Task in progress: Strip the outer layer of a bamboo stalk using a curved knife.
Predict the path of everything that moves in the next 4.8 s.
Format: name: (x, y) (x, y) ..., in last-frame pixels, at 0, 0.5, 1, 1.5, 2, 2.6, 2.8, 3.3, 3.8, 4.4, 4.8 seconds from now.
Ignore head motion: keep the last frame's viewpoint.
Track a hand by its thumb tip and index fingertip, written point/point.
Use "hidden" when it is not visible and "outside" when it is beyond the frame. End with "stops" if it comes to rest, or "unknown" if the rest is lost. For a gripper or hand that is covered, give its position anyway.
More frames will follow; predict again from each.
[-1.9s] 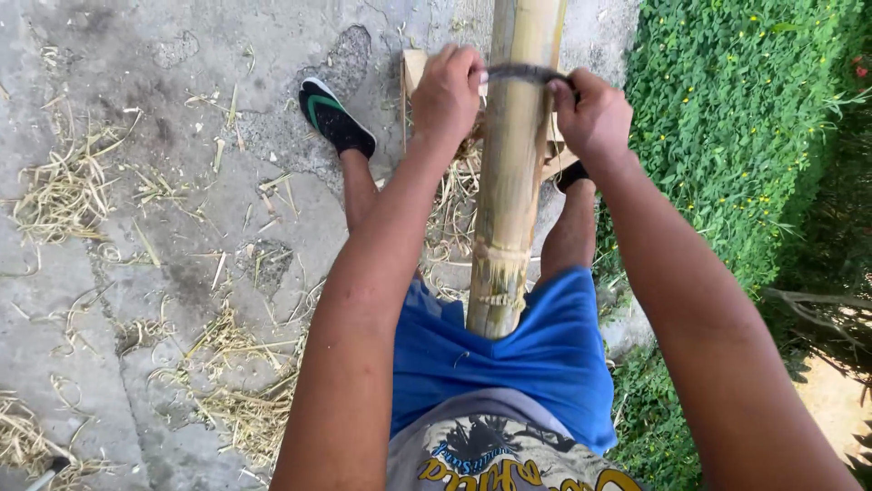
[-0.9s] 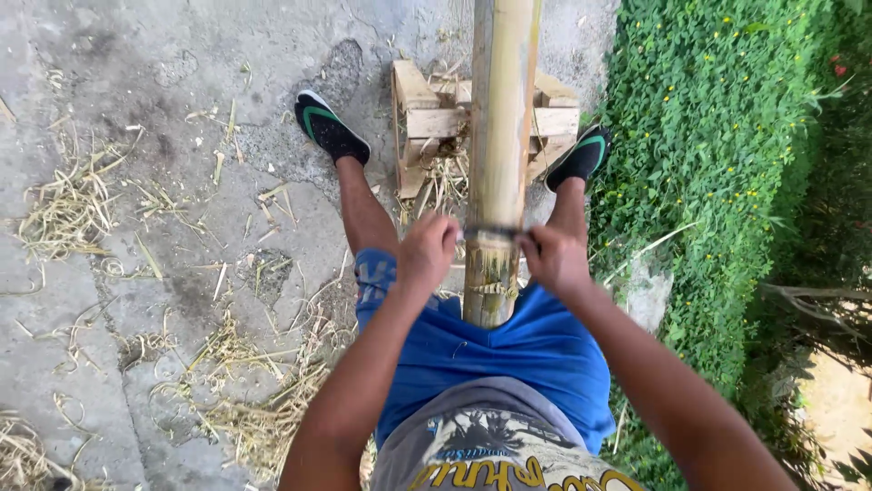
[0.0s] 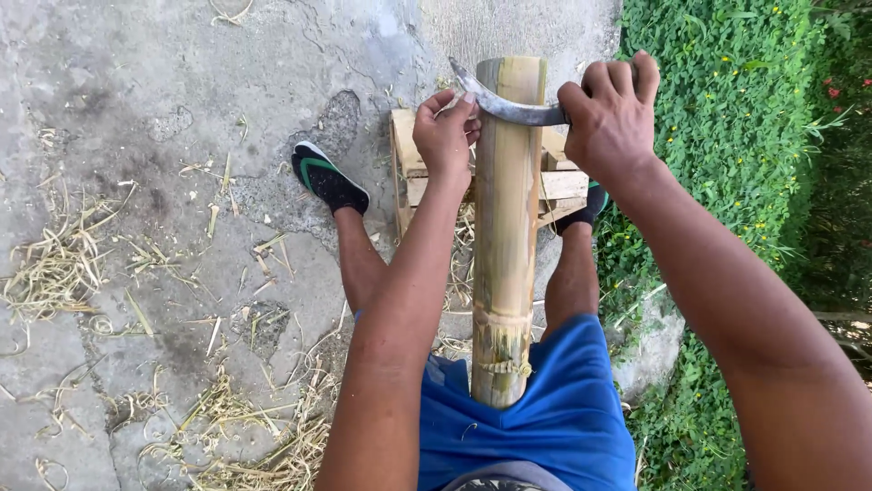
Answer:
curved knife: (537, 116) (531, 94) (531, 53) (528, 58) (531, 78) (610, 132) (623, 152) (639, 151) (568, 154) (533, 167) (525, 69)
left hand: (467, 94)/(458, 91) (460, 69)/(464, 83) (460, 19)/(465, 29) (452, 27)/(457, 38) (459, 43)/(463, 58) (497, 265)/(454, 247) (537, 320)/(464, 271) (526, 352)/(465, 300) (518, 357)/(485, 304) (479, 175)/(470, 151) (474, 69)/(462, 68)
right hand: (581, 111)/(575, 108) (576, 78)/(576, 81) (579, 41)/(571, 47) (579, 45)/(570, 50) (576, 75)/(567, 74) (611, 175)/(629, 160) (609, 195)/(625, 185) (640, 180)/(621, 189) (603, 183)/(589, 204) (557, 181)/(562, 202) (546, 76)/(565, 99)

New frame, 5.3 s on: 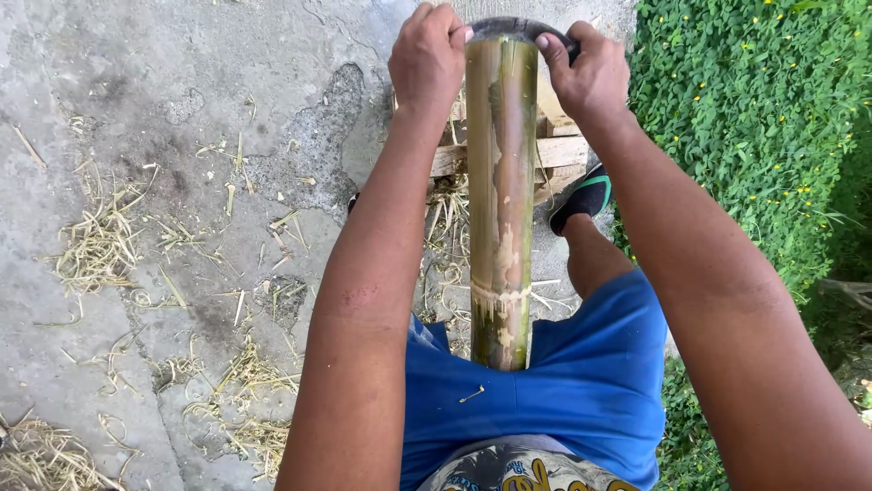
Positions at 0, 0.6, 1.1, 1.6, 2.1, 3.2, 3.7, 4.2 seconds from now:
curved knife: (523, 27) (523, 87) (527, 139) (532, 181) (532, 227) (521, 244) (519, 37) (521, 53)
left hand: (469, 25)/(455, 35) (467, 89)/(453, 98) (474, 141)/(461, 150) (477, 184)/(465, 192) (480, 227)/(468, 234) (474, 247)/(467, 247) (468, 39)/(458, 37) (468, 52)/(454, 57)
right hand: (538, 37)/(564, 59) (535, 93)/(561, 110) (540, 146)/(568, 158) (543, 188)/(570, 197) (543, 235)/(569, 240) (540, 246)/(566, 244) (541, 45)/(567, 62) (539, 67)/(563, 74)

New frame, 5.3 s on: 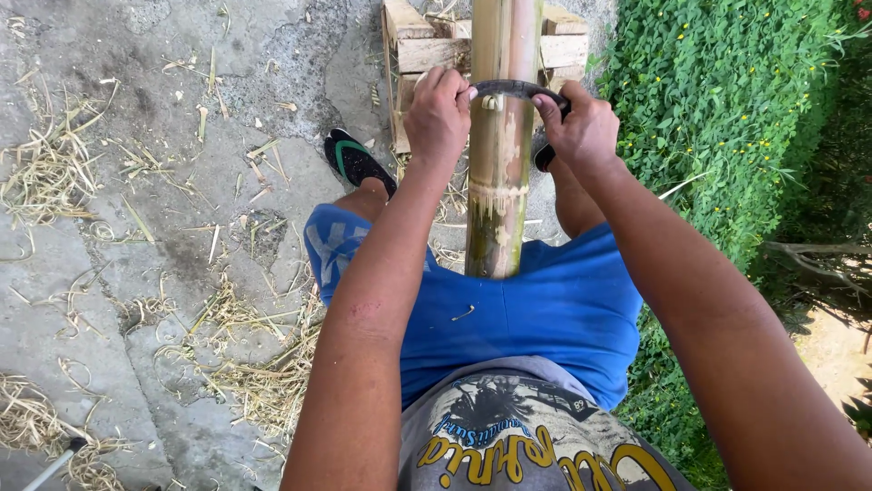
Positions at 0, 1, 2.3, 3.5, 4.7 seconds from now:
curved knife: (518, 87) (509, 244) outside (517, 172) outside
left hand: (474, 87)/(460, 93) (465, 237)/(458, 241) outside (475, 173)/(463, 175) outside
right hand: (534, 96)/(562, 110) (526, 244)/(544, 248) outside (534, 181)/(554, 182) outside

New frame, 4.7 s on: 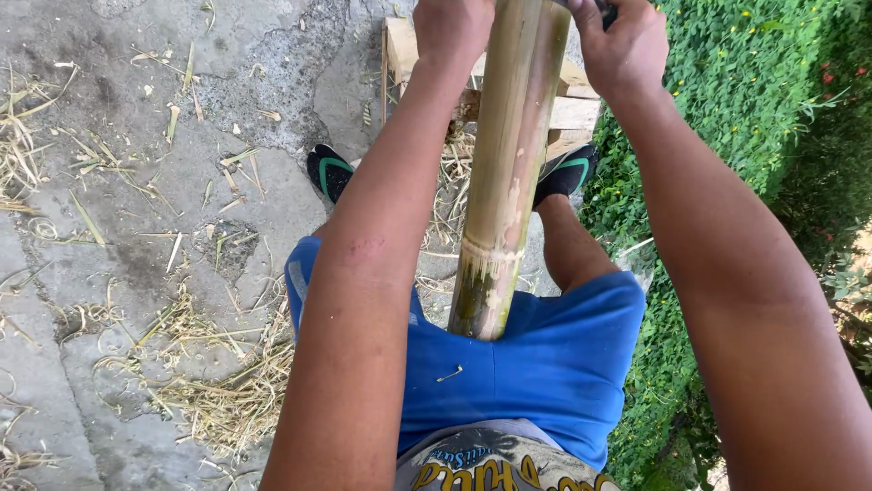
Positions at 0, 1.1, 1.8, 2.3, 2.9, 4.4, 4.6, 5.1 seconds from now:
curved knife: (579, 4) (526, 188) (510, 277) (526, 236) (537, 158) (545, 44) (546, 69) (538, 139)
left hand: outside/(471, 4) (478, 178)/(463, 181) (467, 275)/(459, 275) (483, 228)/(471, 235) (484, 152)/(476, 156) (487, 37)/(473, 41) (489, 63)/(475, 68) (484, 134)/(475, 137)
right hand: outside/(589, 1) (539, 202)/(567, 213) (533, 287)/(550, 287) (544, 245)/(564, 248) (557, 165)/(572, 176) (556, 52)/(581, 77) (557, 78)/(583, 98) (547, 149)/(569, 158)

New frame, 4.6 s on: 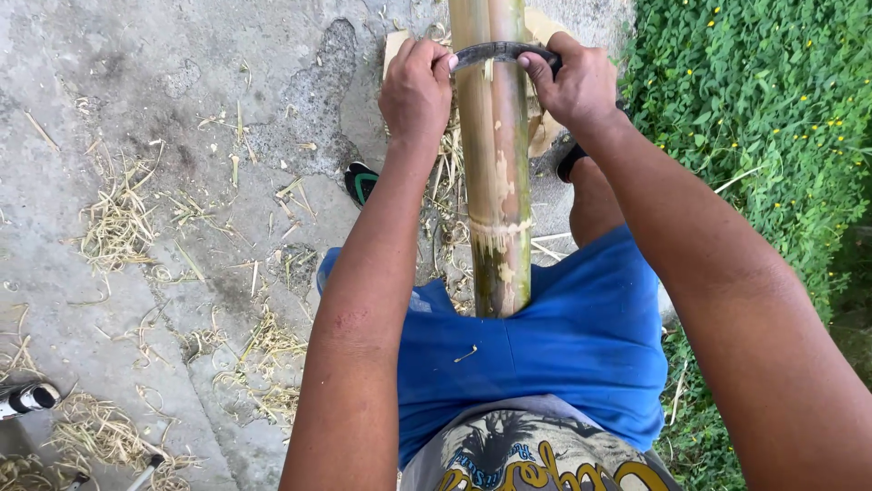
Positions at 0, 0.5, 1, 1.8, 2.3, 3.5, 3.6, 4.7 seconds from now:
curved knife: (505, 49) (509, 115) (509, 213) (508, 146) outside (504, 53) (505, 76) (503, 270)
left hand: (452, 57)/(440, 64) (456, 121)/(447, 125) (464, 217)/(459, 219) (461, 149)/(456, 151) outside (448, 58)/(441, 60) (452, 81)/(444, 82) (465, 273)/(459, 271)
right hand: (517, 56)/(552, 68) (520, 123)/(549, 127) (524, 218)/(549, 221) (527, 153)/(545, 158) outside (515, 58)/(541, 71) (517, 85)/(545, 97) (520, 275)/(533, 273)

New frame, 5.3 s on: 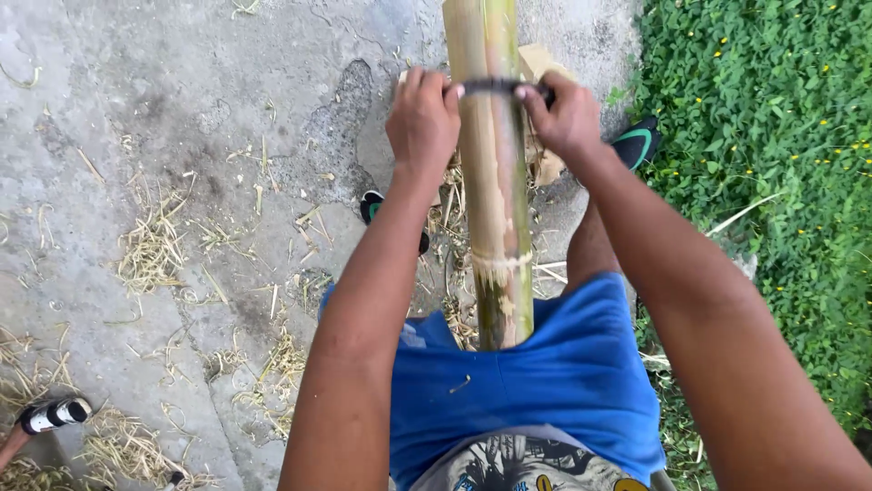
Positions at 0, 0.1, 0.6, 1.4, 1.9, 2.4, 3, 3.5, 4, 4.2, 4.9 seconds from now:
curved knife: (503, 85) (496, 40) (533, 15) (514, 100) (523, 177) (519, 251) (516, 223) (503, 28) (524, 12) (488, 8) (508, 107)
left hand: (457, 91)/(445, 93) (449, 46)/(436, 47) outside/(421, 9) (466, 107)/(452, 112) (479, 182)/(468, 185) (478, 258)/(468, 263) (473, 228)/(465, 228) (450, 32)/(441, 32) outside/(412, 1) outside/(417, 3) (460, 112)/(451, 112)
right hand: (520, 91)/(542, 109) (513, 48)/(537, 68) (509, 6)/(528, 11) (522, 108)/(550, 114) (530, 181)/(556, 183) (532, 258)/(554, 259) (531, 225)/(552, 227) (514, 35)/(542, 53) (502, 7)/(516, 7) (505, 12)/(519, 12) (515, 113)/(544, 120)

